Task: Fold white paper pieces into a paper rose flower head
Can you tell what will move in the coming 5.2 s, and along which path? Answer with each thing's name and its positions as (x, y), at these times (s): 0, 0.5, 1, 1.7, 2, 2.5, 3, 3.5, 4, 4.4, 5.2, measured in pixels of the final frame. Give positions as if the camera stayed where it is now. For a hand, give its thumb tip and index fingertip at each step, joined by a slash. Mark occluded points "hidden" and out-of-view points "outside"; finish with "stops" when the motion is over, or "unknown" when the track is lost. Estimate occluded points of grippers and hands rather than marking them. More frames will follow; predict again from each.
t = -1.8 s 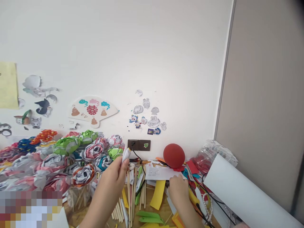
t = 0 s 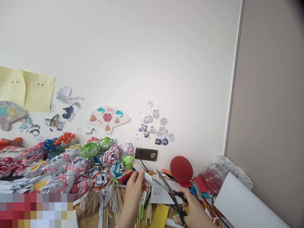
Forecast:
folded white and yellow paper bundle: (143, 175) (153, 183) (159, 195) (158, 199) (160, 200) (158, 196) (164, 192) (171, 193) (172, 195) (173, 194) (171, 189)
black-handled scissors: (173, 195) (178, 200) (174, 199) (170, 202) (171, 202) (176, 196) (185, 217) stops
left hand: (146, 168)/(146, 172) (158, 181)/(154, 186) (162, 185)/(156, 192) (162, 188)/(156, 196) (164, 188)/(159, 196) (162, 187)/(157, 195) (168, 187)/(165, 191) (173, 190)/(172, 195) (174, 190)/(173, 193) (174, 188)/(173, 193) (175, 189)/(169, 181)
right hand: (180, 219)/(176, 192) (181, 217)/(178, 196) (175, 216)/(173, 201) (169, 219)/(171, 205) (169, 215)/(170, 198) (174, 206)/(176, 204) (174, 194)/(171, 194) (174, 192)/(173, 197) (175, 191)/(175, 197) (175, 190)/(175, 198) (178, 189)/(176, 193)

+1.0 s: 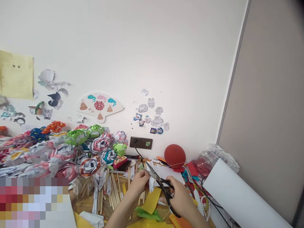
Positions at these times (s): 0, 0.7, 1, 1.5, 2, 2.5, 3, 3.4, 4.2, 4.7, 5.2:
folded white and yellow paper bundle: (151, 180) (150, 183) (152, 184) (150, 181) (156, 177) (163, 178) (163, 180) (164, 179) (163, 174) (165, 180) (165, 182)
black-handled scissors: (161, 184) (159, 187) (160, 186) (165, 181) (171, 202) stops
left hand: (154, 171)/(149, 177) (154, 174)/(149, 180) (156, 174)/(151, 181) (154, 173)/(149, 180) (159, 173)/(157, 176) (165, 176)/(163, 180) (165, 175)/(164, 178) (165, 174)/(164, 178) (166, 175)/(161, 167) (165, 179)/(164, 186) (163, 183)/(164, 188)
right hand: (165, 198)/(165, 185) (160, 200)/(163, 188) (160, 197)/(162, 182) (166, 189)/(167, 187) (165, 179)/(163, 179) (165, 177)/(164, 181) (166, 176)/(166, 182) (166, 175)/(166, 182) (169, 175)/(167, 178) (171, 176)/(171, 184) (169, 177)/(168, 187)

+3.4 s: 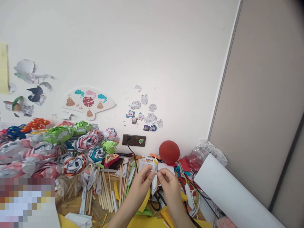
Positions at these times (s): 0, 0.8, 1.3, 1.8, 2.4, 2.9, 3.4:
left hand: (156, 170)/(155, 175) (157, 171)/(153, 164) (155, 176)/(155, 183) (153, 180)/(155, 184) (155, 176)/(159, 185) stops
right hand: (158, 172)/(157, 179) (160, 171)/(158, 175) (162, 173)/(161, 181) (160, 174)/(159, 184) (162, 170)/(164, 181) (163, 172)/(162, 178) (162, 173)/(163, 182)

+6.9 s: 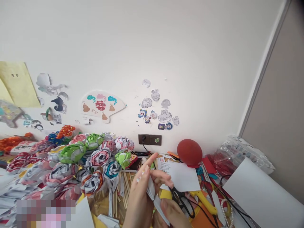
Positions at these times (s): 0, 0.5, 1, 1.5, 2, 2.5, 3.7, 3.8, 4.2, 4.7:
folded white and yellow paper bundle: (154, 196) (157, 200) (170, 177) (166, 174) (165, 174) (165, 174) (170, 177) (170, 176) (170, 182) (172, 177)
left hand: (150, 164)/(156, 154) (147, 164)/(156, 160) (174, 182)/(174, 181) (174, 181)/(170, 177) (173, 180)/(169, 174) (172, 179)/(166, 184) (177, 182)/(182, 180) (176, 182)/(181, 181) (171, 180)/(179, 187) (176, 180)/(171, 167)

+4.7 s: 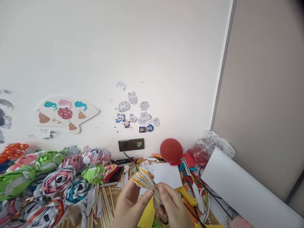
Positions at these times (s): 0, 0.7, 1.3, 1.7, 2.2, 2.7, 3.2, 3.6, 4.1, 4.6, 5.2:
folded white and yellow paper bundle: (149, 185) (161, 188) (162, 178) (163, 176) (162, 181) (163, 181) (164, 180) (160, 177) hidden hidden hidden
left hand: (152, 188)/(148, 174) (154, 189)/(156, 185) (160, 181)/(162, 185) (162, 183)/(163, 186) (159, 181)/(162, 184) (160, 181)/(164, 181) (161, 181)/(165, 185) (163, 190)/(162, 176) outside outside outside

